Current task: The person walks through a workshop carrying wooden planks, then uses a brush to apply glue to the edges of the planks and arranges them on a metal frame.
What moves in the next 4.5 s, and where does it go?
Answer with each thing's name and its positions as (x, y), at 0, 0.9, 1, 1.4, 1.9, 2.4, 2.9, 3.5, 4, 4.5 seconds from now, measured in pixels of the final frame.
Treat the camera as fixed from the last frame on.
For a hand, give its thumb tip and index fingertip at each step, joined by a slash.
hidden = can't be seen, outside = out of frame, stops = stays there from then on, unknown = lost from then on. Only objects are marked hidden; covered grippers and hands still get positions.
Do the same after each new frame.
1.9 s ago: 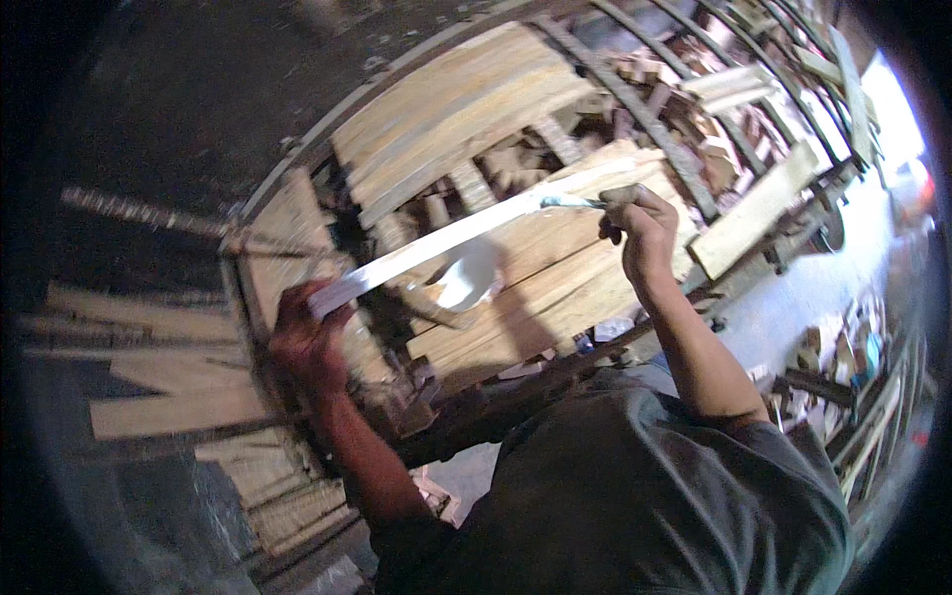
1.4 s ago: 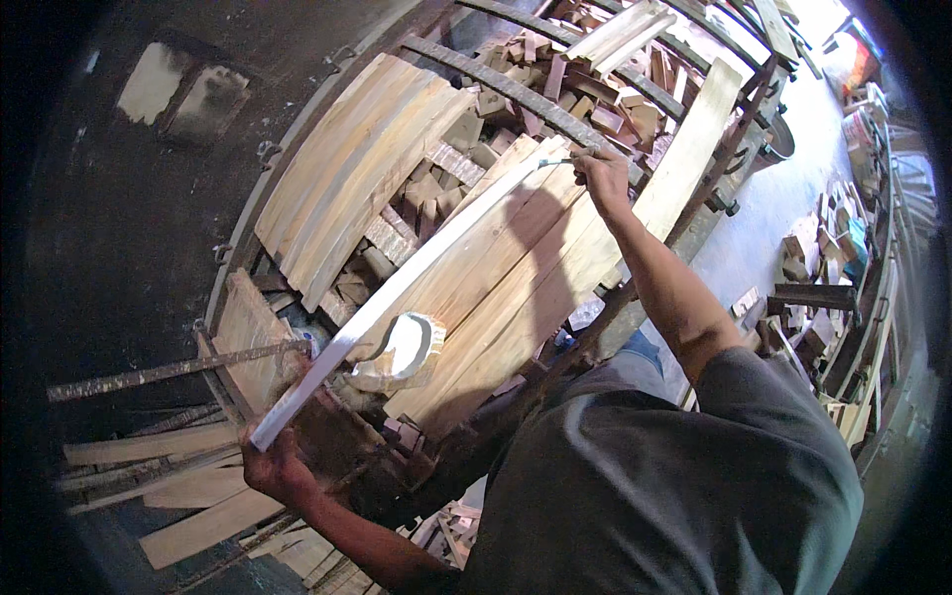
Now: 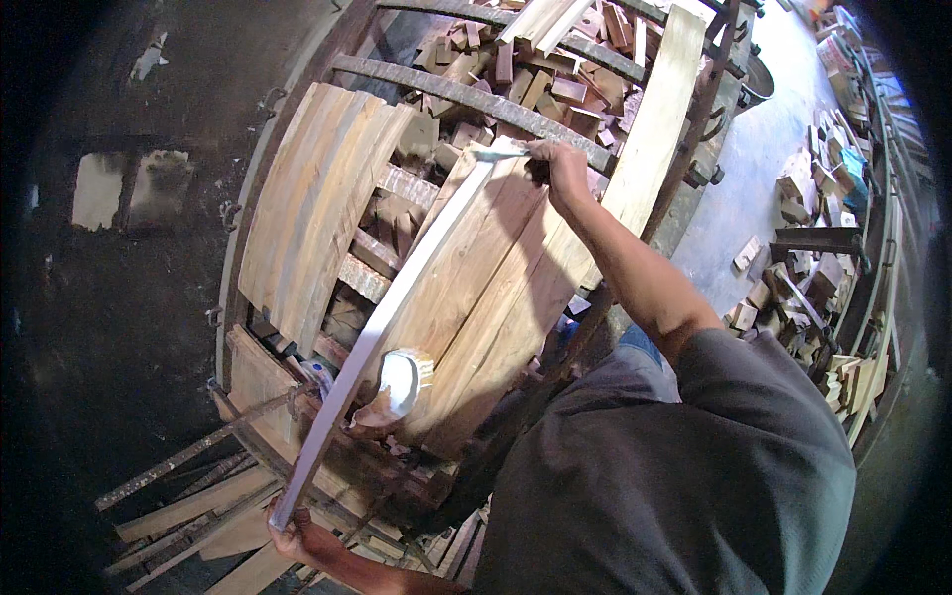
glue brush: (509, 152) (501, 171) (507, 199) (506, 141) (538, 181) (507, 177) (513, 150) (403, 371) (384, 387) (329, 467)
long pale wooden plank: (405, 286) (389, 293) (396, 291) (396, 283) (398, 286) (406, 286) (408, 285) (401, 327) (357, 409) (351, 430)
left hand: (291, 507)/(275, 501) (302, 514)/(279, 504) (304, 513)/(283, 502) (300, 509)/(283, 501) (304, 515)/(283, 506) (310, 520)/(293, 514) (304, 516)/(290, 511) (321, 508)/(300, 500) (331, 496)/(302, 493) (333, 497)/(302, 498)
right hand: (539, 152)/(531, 150) (531, 187)/(520, 186) (538, 203)/(528, 203) (528, 167)/(521, 153) (560, 195)/(550, 187) (529, 172)/(523, 174) (526, 158)/(520, 159) (440, 364)/(423, 363) (426, 386)/(409, 386) (362, 470)/(347, 471)

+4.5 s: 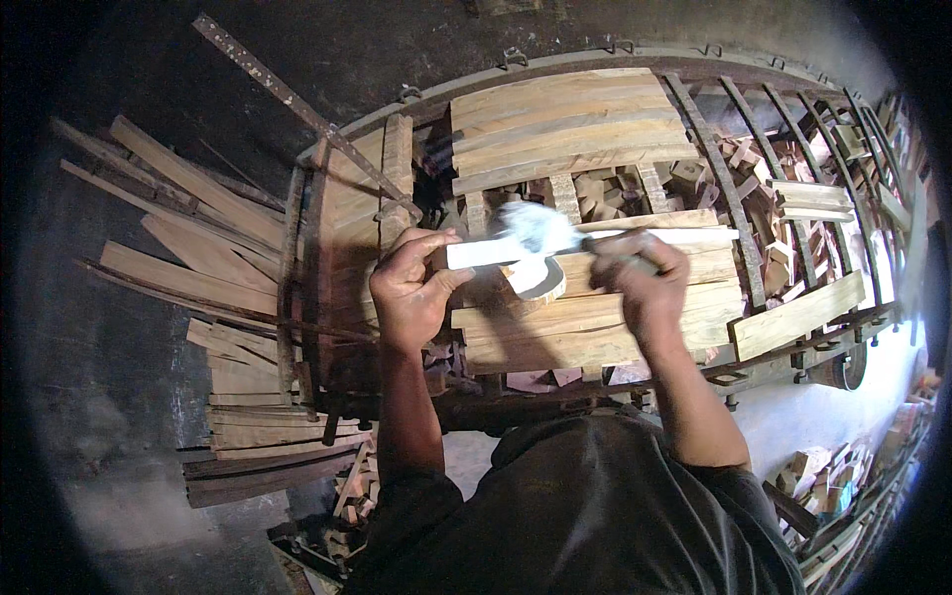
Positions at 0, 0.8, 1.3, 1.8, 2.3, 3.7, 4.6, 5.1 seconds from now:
glue brush: (573, 238) (502, 263) (693, 240) (749, 239) (722, 182) (727, 177) (725, 204) (768, 211)
long pale wooden plank: (595, 242) (589, 238) (578, 235) (582, 243) (586, 202) (576, 200) (581, 182) (581, 182)
long pale wooden plank: (625, 222) (625, 222) (625, 222) (625, 222) (625, 222) (625, 222) (601, 233) (605, 191)
left hand: (466, 272)/(450, 239) (435, 273)/(427, 250) (405, 256)/(388, 235) (398, 232)/(387, 223) (416, 229)/(414, 228) (469, 218)/(462, 213) (458, 261)/(453, 263) (408, 216)/(404, 198)
right hand: (597, 268)/(590, 255) (547, 295)/(536, 289) (716, 257)/(711, 252) (752, 247)/(753, 244) (727, 191)/(729, 187) (733, 185)/(736, 177) (727, 212)/(730, 208) (772, 231)/(766, 224)

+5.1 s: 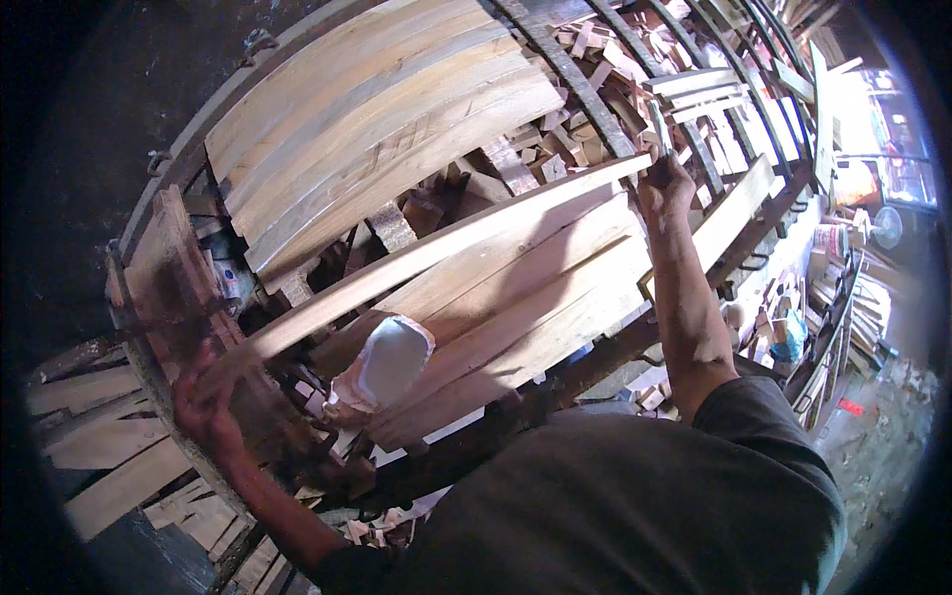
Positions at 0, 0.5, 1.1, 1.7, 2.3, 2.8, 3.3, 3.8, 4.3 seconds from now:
glue brush: (659, 131) (685, 243) (575, 302) (407, 309) (426, 328) (514, 318) (395, 540) (490, 421) (560, 282)
long pale wooden plank: (439, 247) (491, 360) (471, 452) (486, 401) (462, 413) (429, 453) (440, 508) (440, 487) (463, 392)
left hand: (221, 385)/(203, 364) (292, 522)/(294, 521) (378, 514)/(383, 521) (432, 494)/(427, 489) (401, 502)/(392, 498) (379, 494)/(357, 486) (379, 506)/(334, 491) (370, 497)/(332, 494) (336, 502)/(290, 483)
right hand: (669, 156)/(659, 148) (703, 263)/(697, 259) (609, 307)/(597, 302) (406, 313)/(412, 309) (414, 289)/(424, 295) (545, 277)/(534, 304) (414, 520)/(421, 520) (532, 384)/(539, 395) (595, 249)/(601, 261)

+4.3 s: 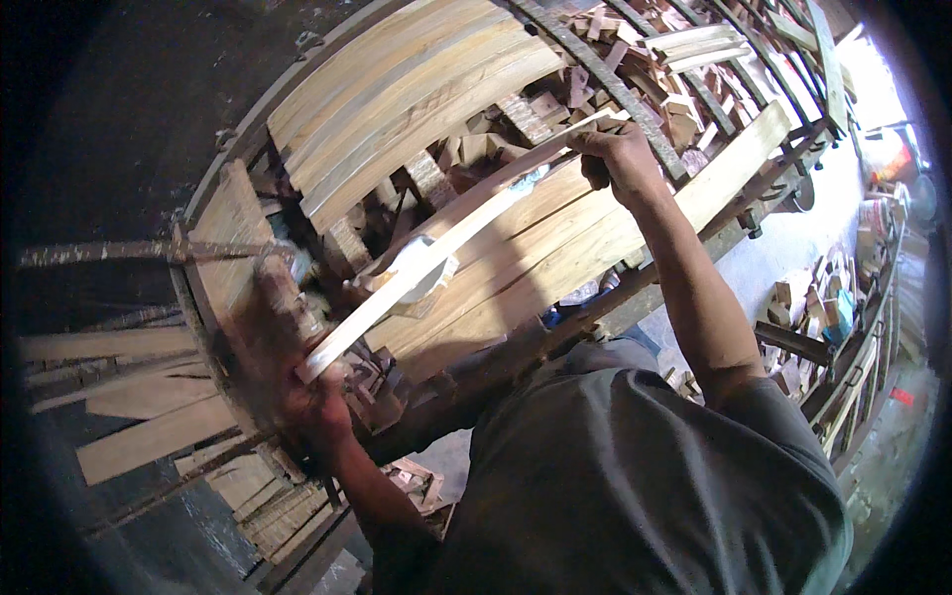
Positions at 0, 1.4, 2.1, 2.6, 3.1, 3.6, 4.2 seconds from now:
glue brush: (547, 168) (612, 142) (616, 132) (567, 169) (531, 192) (577, 166) (445, 272)
long pale wooden plank: (454, 239) (460, 219) (470, 206) (451, 225) (438, 236) (442, 246) (386, 251)
left hand: (336, 368)/(299, 342) (242, 410)/(240, 396) (237, 405)/(237, 388) (237, 406)/(233, 391) (258, 389)/(246, 383) (273, 405)/(254, 396) (254, 362)/(234, 348)
right hand: (572, 136)/(581, 147) (633, 143)/(629, 146) (627, 137)/(624, 136) (591, 171)/(582, 169) (544, 214)/(541, 201) (593, 172)/(584, 172) (457, 257)/(459, 258)

